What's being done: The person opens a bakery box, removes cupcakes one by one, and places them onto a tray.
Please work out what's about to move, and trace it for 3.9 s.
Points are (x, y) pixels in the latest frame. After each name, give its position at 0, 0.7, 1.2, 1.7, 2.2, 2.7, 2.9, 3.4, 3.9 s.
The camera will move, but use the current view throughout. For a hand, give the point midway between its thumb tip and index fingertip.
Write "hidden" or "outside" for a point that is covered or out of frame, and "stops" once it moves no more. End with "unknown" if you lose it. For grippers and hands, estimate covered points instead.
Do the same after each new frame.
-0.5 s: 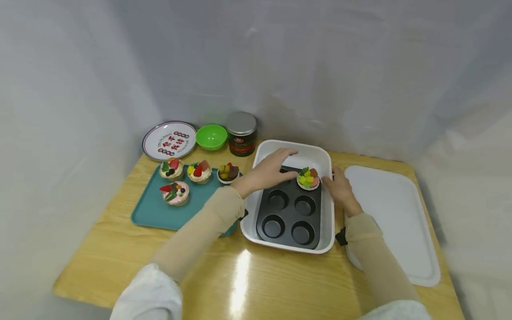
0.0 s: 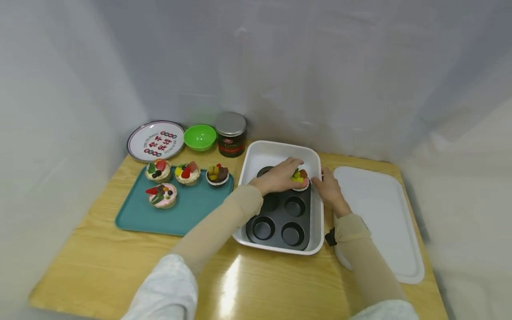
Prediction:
cupcake with yellow, green and pink fruit topping: (299, 180) (300, 182) (300, 177) (302, 175) (278, 175) (235, 171) (222, 174) (202, 186) (197, 194)
left hand: (296, 173) (297, 181) (296, 176) (299, 173) (275, 172) (235, 167) (223, 170) (204, 185) (198, 193)

